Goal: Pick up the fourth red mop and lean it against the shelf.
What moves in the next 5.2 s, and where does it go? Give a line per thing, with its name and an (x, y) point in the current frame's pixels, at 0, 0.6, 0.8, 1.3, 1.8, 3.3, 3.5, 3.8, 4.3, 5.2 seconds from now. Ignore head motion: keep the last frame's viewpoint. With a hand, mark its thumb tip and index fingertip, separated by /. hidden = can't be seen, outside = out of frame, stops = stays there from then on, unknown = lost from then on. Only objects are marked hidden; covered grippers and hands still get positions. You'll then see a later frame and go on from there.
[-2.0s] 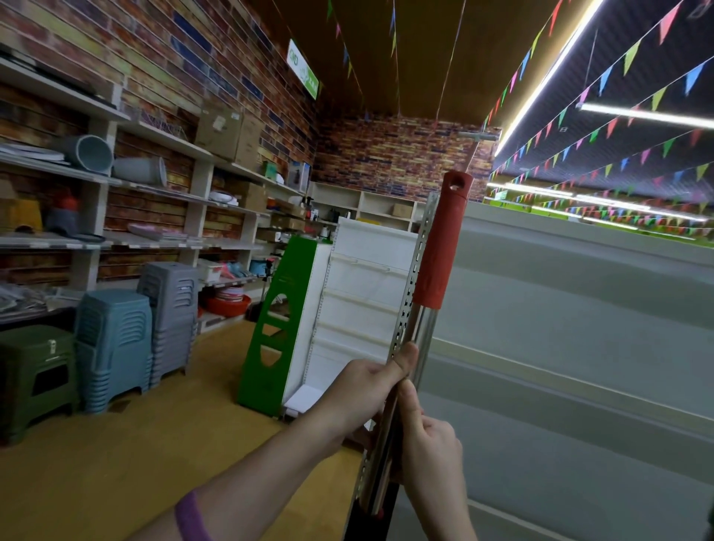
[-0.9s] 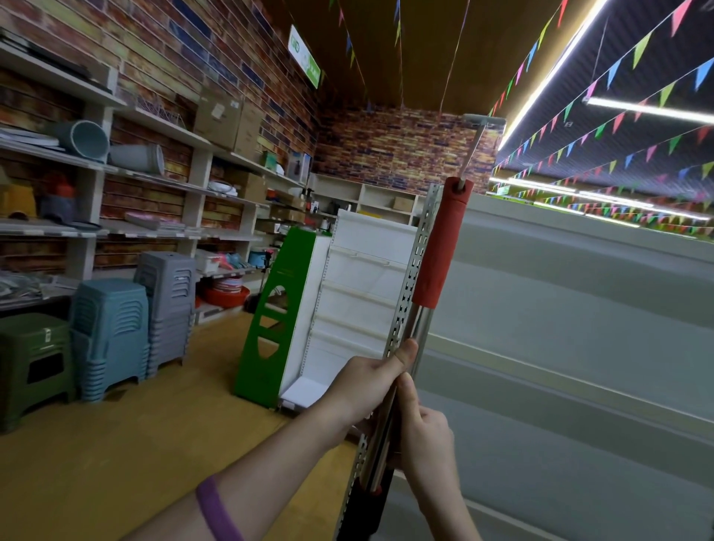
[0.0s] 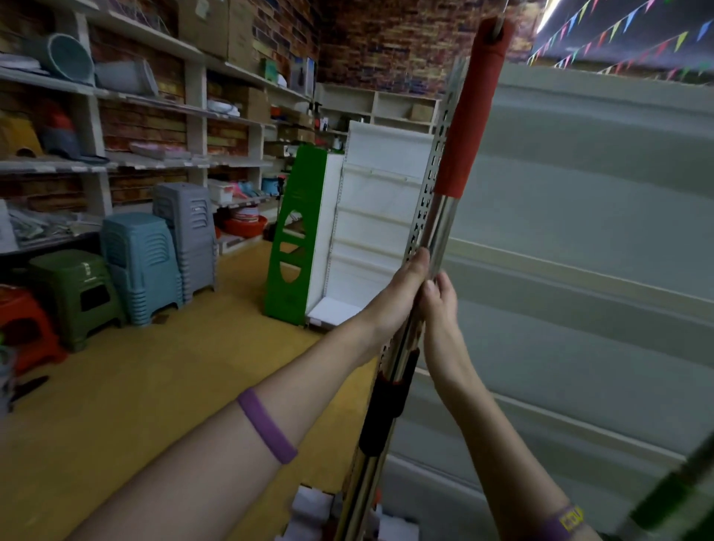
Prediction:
red-handled sponge mop: (387, 390) (386, 368) (388, 362) (390, 365) (382, 384) hidden (399, 409) (406, 412) (388, 471) (380, 493)
left hand: (425, 253)/(441, 268) (449, 250)/(451, 231) (444, 246)/(443, 228) (442, 231)/(447, 219) (433, 214)/(457, 240) unknown
right hand: (421, 278)/(434, 266) (417, 251)/(438, 232) (418, 258)/(442, 232) (418, 255)/(443, 225) (449, 229)/(441, 223) unknown

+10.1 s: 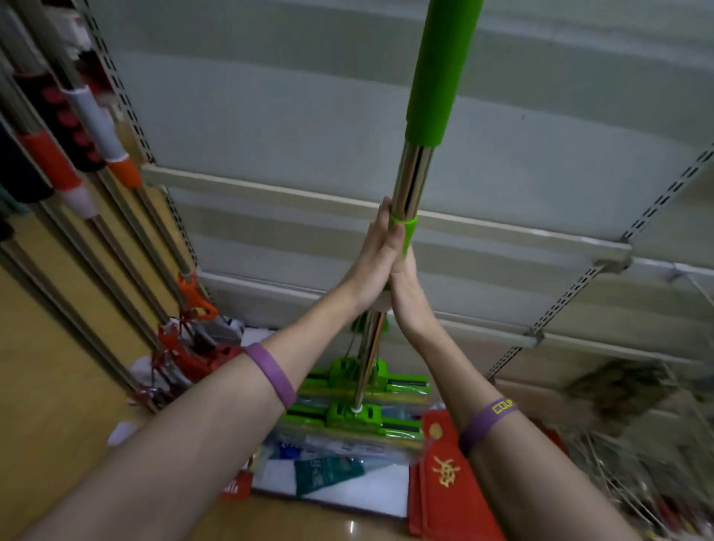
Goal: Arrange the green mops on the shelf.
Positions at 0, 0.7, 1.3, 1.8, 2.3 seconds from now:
green-handled sponge mop: (404, 223) (396, 294) (401, 279) (403, 278) (407, 274)
green-handled sponge mop: (395, 218) (381, 287) (384, 275) (392, 274) (396, 273)
left hand: (414, 219)/(392, 210) (398, 343)/(363, 299) (352, 343)/(343, 334) (357, 343)/(349, 334) (361, 339)/(358, 335)
right hand: (389, 248)/(398, 232) (353, 344)/(389, 307) (351, 385)/(385, 344) (350, 381)/(396, 352) (352, 385)/(402, 360)

